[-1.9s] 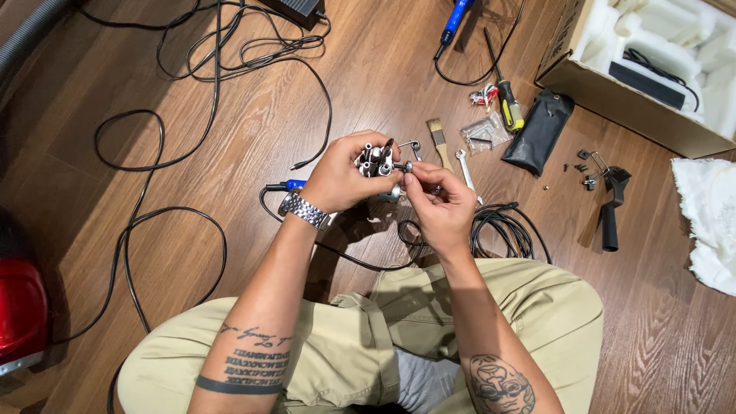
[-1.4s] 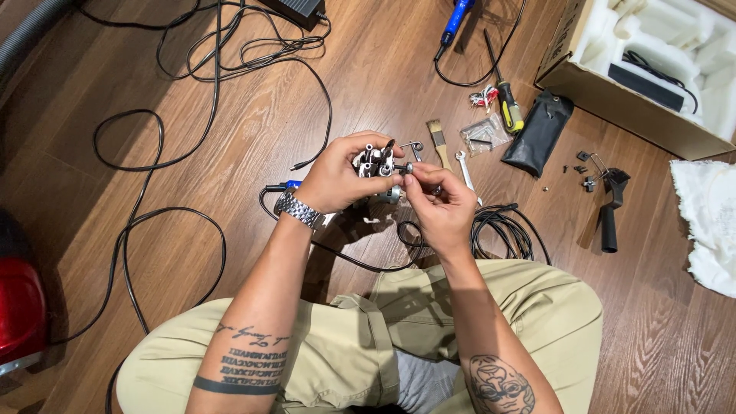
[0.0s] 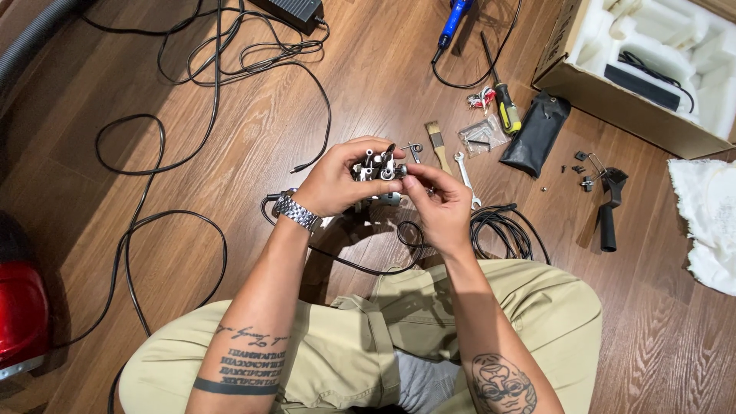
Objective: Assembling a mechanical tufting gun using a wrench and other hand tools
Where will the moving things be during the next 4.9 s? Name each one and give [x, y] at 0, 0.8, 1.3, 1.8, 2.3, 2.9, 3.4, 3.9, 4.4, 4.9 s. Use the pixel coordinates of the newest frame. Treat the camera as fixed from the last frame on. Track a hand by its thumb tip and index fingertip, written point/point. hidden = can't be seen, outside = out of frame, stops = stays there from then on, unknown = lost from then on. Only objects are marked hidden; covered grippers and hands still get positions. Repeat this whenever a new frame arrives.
small silver nut: [544, 189] [544, 189] [544, 189] [544, 189] [487, 179] [403, 165] [399, 165] stops
left hand: [398, 192]/[399, 158] [400, 184]/[397, 162] [396, 180]/[393, 161] stops
right hand: [407, 181]/[410, 165] [395, 179]/[401, 163] [402, 173]/[400, 161] [545, 173]/[548, 169] [521, 187]/[525, 184] [408, 175]/[405, 157] [406, 168]/[399, 160] [411, 191]/[401, 168] [412, 198]/[399, 174] [411, 200]/[403, 156]

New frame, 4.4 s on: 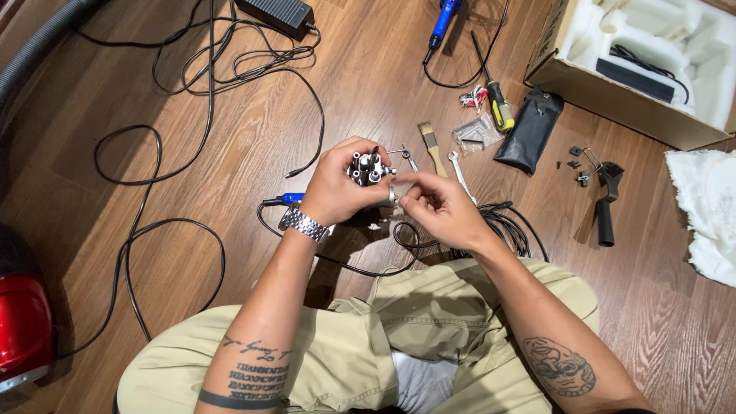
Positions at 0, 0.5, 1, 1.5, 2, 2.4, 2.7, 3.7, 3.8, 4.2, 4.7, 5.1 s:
metal tufting gun with blue handle: [368, 175] [366, 175] [366, 177] [364, 178] [365, 180] [367, 189] [364, 200] [325, 177] [326, 172] [364, 149] [391, 151] [392, 152]
left hand: [391, 183]/[385, 165] [389, 185]/[384, 164] [389, 185]/[384, 156] [387, 186]/[379, 158] [388, 183]/[376, 148] [376, 207]/[363, 147] [330, 225]/[326, 176] [347, 199]/[344, 183] [355, 203]/[347, 182] [366, 192]/[357, 170] [359, 190]/[354, 174] [358, 197]/[354, 180]
right hand: [407, 202]/[394, 179] [406, 203]/[397, 161] [404, 188]/[391, 165] [401, 179]/[388, 170] [428, 156]/[423, 164] [420, 171]/[412, 143] [400, 221]/[394, 183] [378, 240]/[400, 222] [369, 242]/[402, 228] [395, 184]/[412, 170] [400, 78]/[394, 48] [400, 67]/[399, 54]

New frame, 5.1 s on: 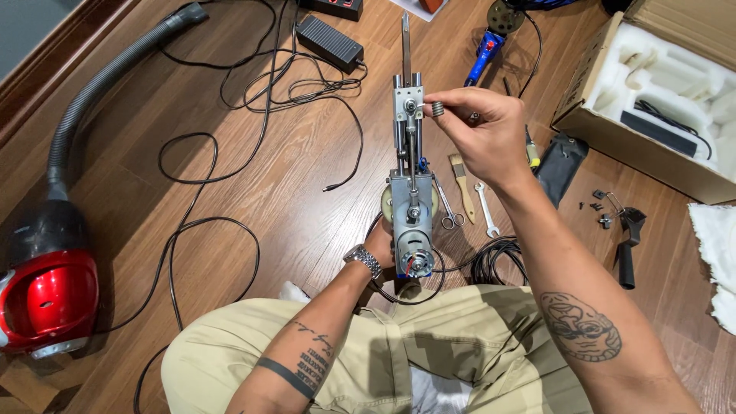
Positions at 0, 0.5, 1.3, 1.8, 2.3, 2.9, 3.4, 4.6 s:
metal tufting gun with blue handle: [409, 186] [407, 189] [406, 189] [407, 188] [409, 190] [409, 190] [410, 201] [400, 207]
left hand: [374, 225]/[372, 209] [376, 236]/[374, 219] [419, 241]/[417, 215] [417, 232]/[415, 202] [382, 229]/[382, 208] [421, 233]/[419, 205] [389, 215]/[387, 207] [355, 225]/[357, 218]
right hand: [425, 110]/[425, 100] [424, 115]/[422, 106] [423, 118]/[421, 109] [424, 116]/[421, 107] [424, 120]/[421, 116] [421, 118]/[420, 113] [425, 195]/[416, 165] [412, 224]/[414, 208]

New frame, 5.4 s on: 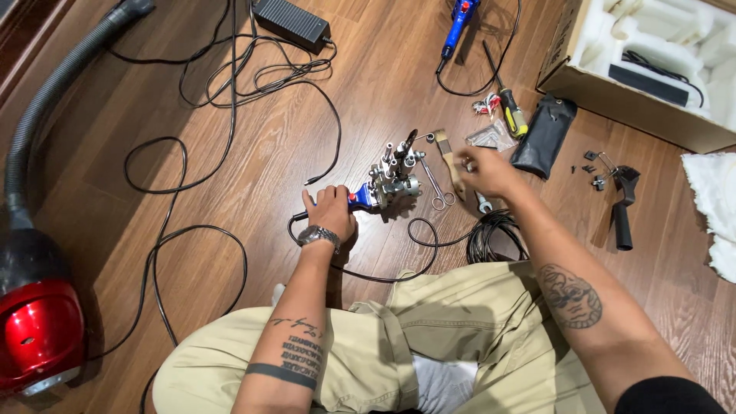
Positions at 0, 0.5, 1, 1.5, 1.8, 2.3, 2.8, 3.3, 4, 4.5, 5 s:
silver open-end wrench: [481, 198] [471, 184] [474, 166] hidden hidden hidden hidden hidden [354, 178] hidden hidden
left hand: [348, 216]/[344, 198] [386, 189]/[373, 137] [388, 198]/[378, 160] [387, 197]/[378, 163] stops
right hand: [461, 178]/[459, 159] [463, 194]/[474, 187] [463, 178]/[461, 174] [448, 173]/[451, 183] [450, 172]/[457, 184] [448, 175]/[466, 188] [442, 172]/[461, 187] [432, 180]/[444, 199] [416, 187]/[431, 206] [430, 155]/[425, 138] [421, 150]/[416, 147]

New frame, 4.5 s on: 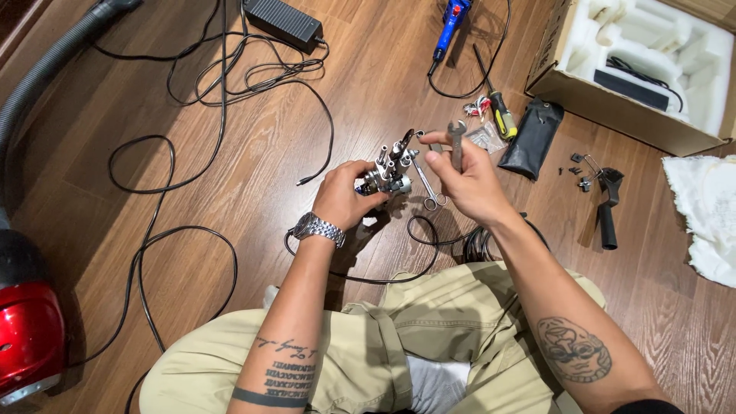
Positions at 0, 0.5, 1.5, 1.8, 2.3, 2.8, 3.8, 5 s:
silver open-end wrench: [457, 149] [444, 143] [418, 168] [415, 166] [416, 166] [413, 164] [418, 169] [425, 179]
right hand: [429, 156]/[424, 140] [420, 152]/[414, 148] [415, 176]/[412, 186] [411, 175]/[407, 180] [407, 175]/[406, 180] [407, 174]/[407, 169] [414, 180]/[422, 194] [434, 199]/[429, 165]

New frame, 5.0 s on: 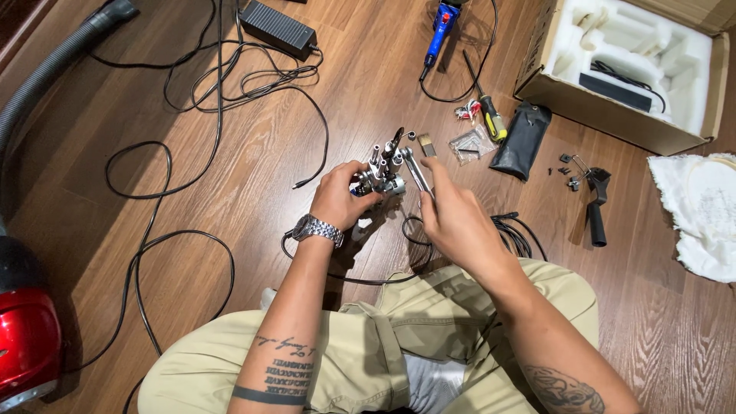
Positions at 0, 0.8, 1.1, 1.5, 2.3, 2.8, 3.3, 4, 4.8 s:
silver open-end wrench: [419, 177] [407, 152] [419, 151] [437, 168] [411, 173] [412, 174] [412, 170] [416, 170] [420, 174]
right hand: [427, 196]/[422, 164] [418, 158]/[435, 166] [435, 168]/[449, 174] [448, 191]/[448, 182] [409, 188]/[414, 174] [410, 189]/[412, 180] [409, 185]/[411, 168] [415, 184]/[413, 193] [421, 191]/[421, 205]

